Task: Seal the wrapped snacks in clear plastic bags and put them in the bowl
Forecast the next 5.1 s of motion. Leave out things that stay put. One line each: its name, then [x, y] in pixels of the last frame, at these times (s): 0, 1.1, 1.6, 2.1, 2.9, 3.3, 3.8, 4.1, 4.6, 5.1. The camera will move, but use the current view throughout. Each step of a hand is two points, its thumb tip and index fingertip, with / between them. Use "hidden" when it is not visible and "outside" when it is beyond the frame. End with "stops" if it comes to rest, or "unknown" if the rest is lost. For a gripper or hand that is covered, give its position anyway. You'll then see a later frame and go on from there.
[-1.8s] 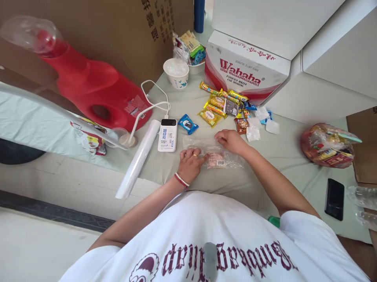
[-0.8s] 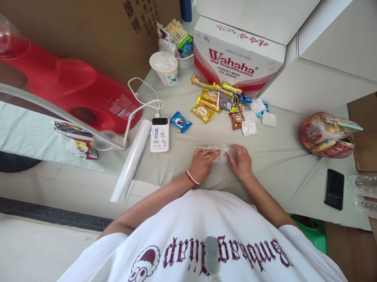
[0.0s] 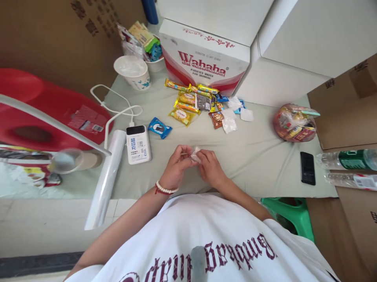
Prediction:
white paper cup with blue print: [133, 73] [133, 73] [131, 71] [202, 149] [210, 161] [216, 167] [275, 143] [364, 88] hidden hidden
wad of clear plastic bags: [131, 67] [131, 67] [129, 67] [168, 98] [229, 146] [248, 109] [253, 105] stops
left hand: [194, 161]/[191, 152] [161, 112]/[162, 107] [145, 80]/[147, 85] [196, 161]/[202, 162] [194, 161]/[200, 162] [198, 170]/[204, 173] [220, 167]/[228, 157] [195, 161]/[200, 157] [166, 81]/[166, 76] [157, 74]/[154, 76]
right hand: [198, 165]/[193, 154] [271, 135]/[270, 131] [268, 169]/[267, 166] [201, 154]/[193, 149] [218, 149]/[219, 139] [247, 111]/[248, 104] [278, 163]/[276, 160] [353, 93]/[353, 87] [280, 154]/[278, 150] [275, 173]/[275, 171]

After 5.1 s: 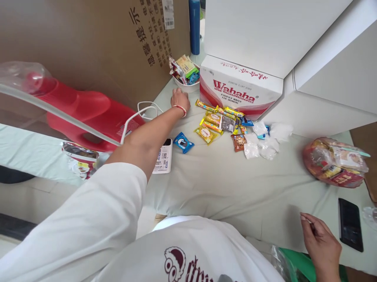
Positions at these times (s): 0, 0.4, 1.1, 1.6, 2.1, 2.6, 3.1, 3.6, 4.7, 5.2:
white square bowl: [187, 83] [188, 83] [185, 89] [182, 89] [184, 119] [250, 119] [283, 165] [303, 190] [291, 187] [291, 187]
bunch of assorted snack packets: [184, 70] [185, 69] [182, 77] [181, 77] [180, 107] [230, 106] [212, 118] stops
clear plastic wrap: hidden hidden hidden hidden hidden hidden hidden hidden [279, 145] [236, 182]
left hand: [191, 96]/[188, 97] [196, 88]/[189, 92] [194, 105]/[192, 106] [191, 103]/[191, 86] [193, 127]/[193, 122] [228, 125]/[220, 122] [246, 146]/[239, 149] [223, 167]/[229, 158] [187, 196]/[195, 192] [237, 180]/[232, 181]
right hand: [303, 219]/[302, 215] [302, 226]/[301, 223] [289, 215]/[288, 212] [289, 218]/[287, 215] [285, 206]/[283, 203] [285, 206]/[283, 203] [295, 206]/[291, 191] [300, 221]/[294, 216] [283, 151]/[284, 154] [236, 189]/[241, 193]

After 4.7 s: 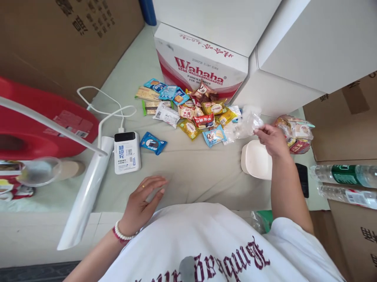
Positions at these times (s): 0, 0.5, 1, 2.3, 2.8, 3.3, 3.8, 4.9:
clear plastic wrap: [249, 125] [212, 166] [201, 171] [196, 180] [201, 176] [198, 183] [202, 178] [207, 168]
left hand: [162, 190]/[170, 184] [211, 164]/[208, 166] [194, 165]/[195, 168] [164, 146]/[162, 153] [202, 164]/[199, 171] [163, 173]/[166, 179] [196, 172]/[193, 168] [186, 175]/[193, 164]
right hand: [252, 130]/[253, 134] [212, 173]/[217, 175] [208, 173]/[209, 165] [216, 168]/[219, 171] [222, 171]/[222, 175] [229, 181]/[231, 180] [211, 163]/[209, 162] [219, 141]/[210, 129]

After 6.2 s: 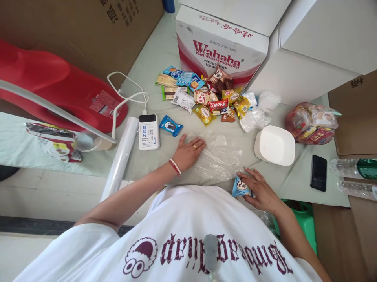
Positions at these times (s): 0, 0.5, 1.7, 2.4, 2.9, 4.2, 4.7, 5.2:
light blue snack packet: [242, 187] [221, 154] [216, 153] [209, 152] [218, 147] [213, 151] [264, 127] [303, 109]
clear plastic wrap: [218, 157] [214, 158] [212, 146] [204, 150] [222, 149] [213, 150] [266, 126] [303, 109]
left hand: [199, 152]/[210, 145] [202, 164]/[200, 142] [187, 140]/[186, 138] [192, 144]/[189, 141] [216, 154]/[220, 154] [209, 152]/[205, 142] [182, 155]/[178, 153] [182, 161]/[179, 157]
right hand: [246, 195]/[237, 183] [226, 160]/[219, 149] [227, 132]/[227, 130] [218, 153]/[210, 151] [218, 164]/[210, 160] [211, 164]/[204, 154] unknown

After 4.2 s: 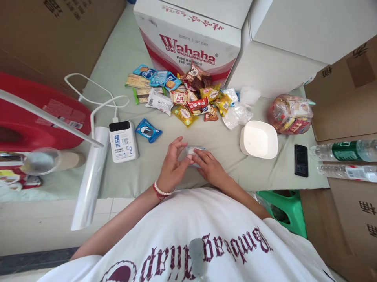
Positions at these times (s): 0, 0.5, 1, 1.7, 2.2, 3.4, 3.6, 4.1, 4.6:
light blue snack packet: [196, 155] [246, 124] [281, 102] [283, 99] stops
clear plastic wrap: [195, 154] [247, 123] [281, 102] [283, 99] stops
clear plastic wrap: [241, 114] [241, 114] [241, 114] [243, 112] [224, 151] [208, 142] [192, 153] [203, 155] [203, 152]
left hand: [191, 156]/[186, 146] [164, 163]/[161, 160] [165, 169]/[162, 164] [163, 168]/[165, 168] [196, 149]/[201, 149] [187, 147]/[196, 150] [162, 171]/[171, 171] [178, 159]/[181, 147] [188, 158]/[199, 154]

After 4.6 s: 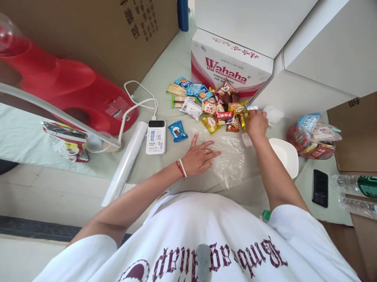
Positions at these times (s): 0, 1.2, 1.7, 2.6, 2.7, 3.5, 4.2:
clear plastic wrap: [224, 158] [212, 162] [211, 162] [211, 153] [212, 153] [215, 162] [218, 164]
yellow snack packet: [243, 118] [211, 161] [211, 161] [211, 161] [211, 161] [211, 160] [217, 163]
left hand: [210, 161]/[219, 159] [189, 172]/[182, 179] [174, 185]/[189, 172] [178, 145]/[180, 140] [194, 161]/[202, 157] [192, 155]/[188, 150] [215, 162]/[210, 152]
right hand: [249, 116]/[250, 111] [223, 155]/[218, 146] [245, 161]/[244, 147] [221, 142]/[221, 135] [214, 141]/[216, 134] [217, 171]/[205, 167] [232, 163]/[232, 159]

